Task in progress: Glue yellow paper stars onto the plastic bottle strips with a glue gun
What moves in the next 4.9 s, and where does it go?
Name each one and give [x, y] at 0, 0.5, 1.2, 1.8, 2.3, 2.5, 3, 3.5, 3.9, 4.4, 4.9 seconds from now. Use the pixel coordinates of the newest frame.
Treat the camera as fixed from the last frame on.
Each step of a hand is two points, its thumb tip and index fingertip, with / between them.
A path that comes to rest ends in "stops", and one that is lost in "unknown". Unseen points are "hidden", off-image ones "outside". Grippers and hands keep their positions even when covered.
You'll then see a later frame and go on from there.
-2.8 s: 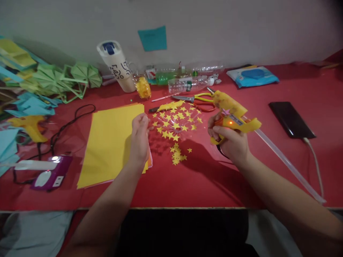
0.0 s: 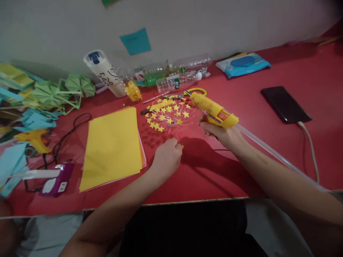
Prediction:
yellow hot glue gun: [213, 111] [211, 114] [196, 135] [190, 144] [205, 133] [207, 136] [210, 139] [197, 145] stops
small yellow paper star: [182, 146] [181, 145] [180, 142] [172, 138] [166, 134] [159, 136] [160, 141] [156, 131] stops
left hand: [177, 148]/[177, 153] [178, 147]/[180, 155] [180, 143]/[178, 144] [180, 146]/[179, 147] [166, 138]/[165, 141] [157, 138]/[158, 143] [160, 142]/[163, 143] [156, 134]/[159, 139] stops
right hand: [200, 122]/[204, 122] [199, 123]/[202, 122] [182, 143]/[194, 144] [182, 146]/[193, 150] [187, 140]/[193, 142] [189, 142]/[194, 145] [192, 148]/[192, 148] [183, 152]/[192, 156] stops

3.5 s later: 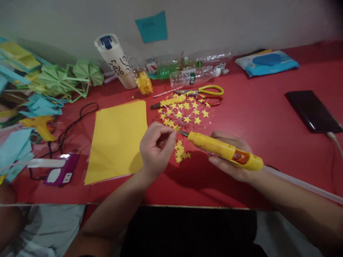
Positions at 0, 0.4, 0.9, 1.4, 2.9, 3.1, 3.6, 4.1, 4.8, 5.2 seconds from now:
yellow hot glue gun: [221, 149] [221, 149] [220, 149] [219, 150] [219, 152] [218, 152] [219, 151] [234, 141] [223, 146] [212, 131]
small yellow paper star: [177, 129] [176, 129] [176, 129] [176, 129] [176, 129] [176, 129] [176, 128] [182, 132] [198, 148] [194, 142]
left hand: [173, 132]/[176, 138] [174, 133]/[177, 138] [173, 132]/[178, 138] [172, 132]/[178, 138] [173, 132]/[178, 138] [173, 132]/[178, 138] [173, 132]/[177, 138] [178, 135]/[179, 138] [195, 146]/[193, 153] [186, 135]/[184, 129]
right hand: [204, 155]/[214, 161] [204, 153]/[219, 161] [203, 155]/[218, 163] [203, 155]/[216, 161] [202, 156]/[217, 161] [201, 155]/[217, 162] [201, 156]/[218, 162] [208, 144]/[216, 146] [203, 144]/[205, 148] [198, 131]/[200, 136]

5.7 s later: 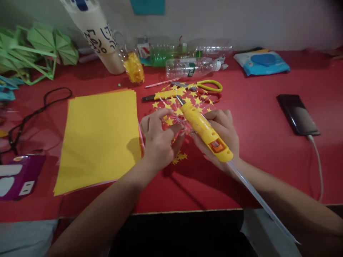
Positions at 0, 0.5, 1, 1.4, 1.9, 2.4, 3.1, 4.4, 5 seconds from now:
yellow hot glue gun: [205, 131] [205, 131] [203, 128] [202, 128] [206, 126] [202, 138] [204, 135] [228, 127] [225, 118]
small yellow paper star: [192, 137] [187, 130] [188, 129] [188, 129] [188, 129] [187, 129] [187, 129] stops
left hand: [185, 131]/[182, 128] [184, 128]/[184, 129] [184, 128]/[183, 133] [185, 128]/[182, 134] [183, 127]/[182, 133] [182, 129]/[181, 134] [182, 129]/[183, 129] [181, 138]/[184, 138] [268, 182]/[255, 195]
right hand: [192, 132]/[195, 133] [192, 129]/[196, 133] [193, 128]/[196, 130] [193, 128]/[195, 129] [196, 126]/[197, 127] [198, 135]/[189, 133] [190, 134]/[193, 134] [208, 126]/[209, 131] [211, 125]/[217, 128]

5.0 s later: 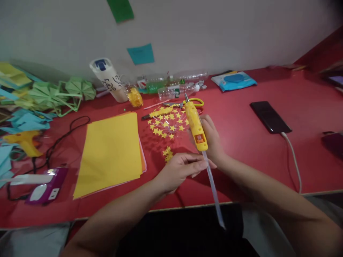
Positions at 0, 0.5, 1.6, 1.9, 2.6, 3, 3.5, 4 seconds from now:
yellow hot glue gun: [196, 125] [199, 121] [207, 118] [202, 123] [202, 126] [211, 121] [208, 124] [206, 128]
left hand: [215, 161]/[215, 174] [223, 156]/[208, 160] unknown
right hand: [188, 131]/[192, 133] [192, 126]/[194, 128] [196, 124]/[194, 120] [192, 130]/[192, 124] [190, 133]/[192, 126] [198, 127]/[198, 129] [195, 130]/[196, 130] [192, 134]/[194, 133]

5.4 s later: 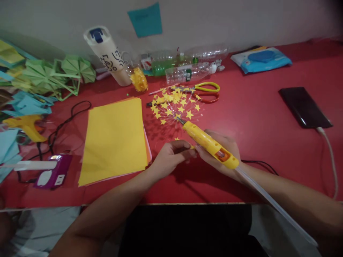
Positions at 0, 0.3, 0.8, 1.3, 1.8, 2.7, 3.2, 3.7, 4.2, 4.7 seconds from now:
yellow hot glue gun: [209, 144] [209, 144] [210, 142] [208, 146] [208, 144] [203, 137] [202, 128] [186, 124] [187, 122] [183, 123]
small yellow paper star: [192, 147] [191, 146] [168, 127] [171, 129] [170, 129] [175, 141] hidden hidden hidden [172, 127]
left hand: [201, 154]/[192, 155] [192, 150]/[188, 151] [167, 131]/[167, 136] [170, 133]/[171, 138] [170, 133]/[170, 139] [173, 146]/[170, 150] [175, 138]/[172, 142] [170, 129]/[168, 126] [174, 127]/[172, 129] [174, 127]/[172, 130]
right hand: [193, 147]/[204, 152] [194, 145]/[202, 151] [195, 150]/[200, 153] [193, 150]/[205, 157] [193, 151]/[204, 156] [186, 139]/[189, 141] [185, 132]/[187, 135] [175, 123]/[179, 125] [172, 127]/[177, 126] [174, 122]/[179, 125]

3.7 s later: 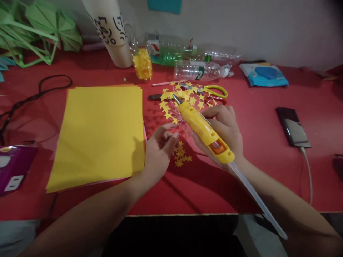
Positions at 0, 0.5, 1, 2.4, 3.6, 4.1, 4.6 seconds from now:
yellow hot glue gun: [205, 131] [206, 129] [200, 129] [206, 140] [228, 126] [255, 119] [264, 132]
left hand: [182, 133]/[178, 129] [186, 132]/[181, 132] [185, 131]/[182, 134] [183, 134]/[184, 134] [181, 132]/[183, 131] [169, 137]/[172, 138] [183, 153]/[184, 152]
right hand: [192, 128]/[195, 131] [186, 131]/[192, 132] [190, 127]/[192, 130] [189, 138]/[191, 137] [204, 128]/[203, 125] [223, 125]/[218, 126] [232, 134]/[232, 134]

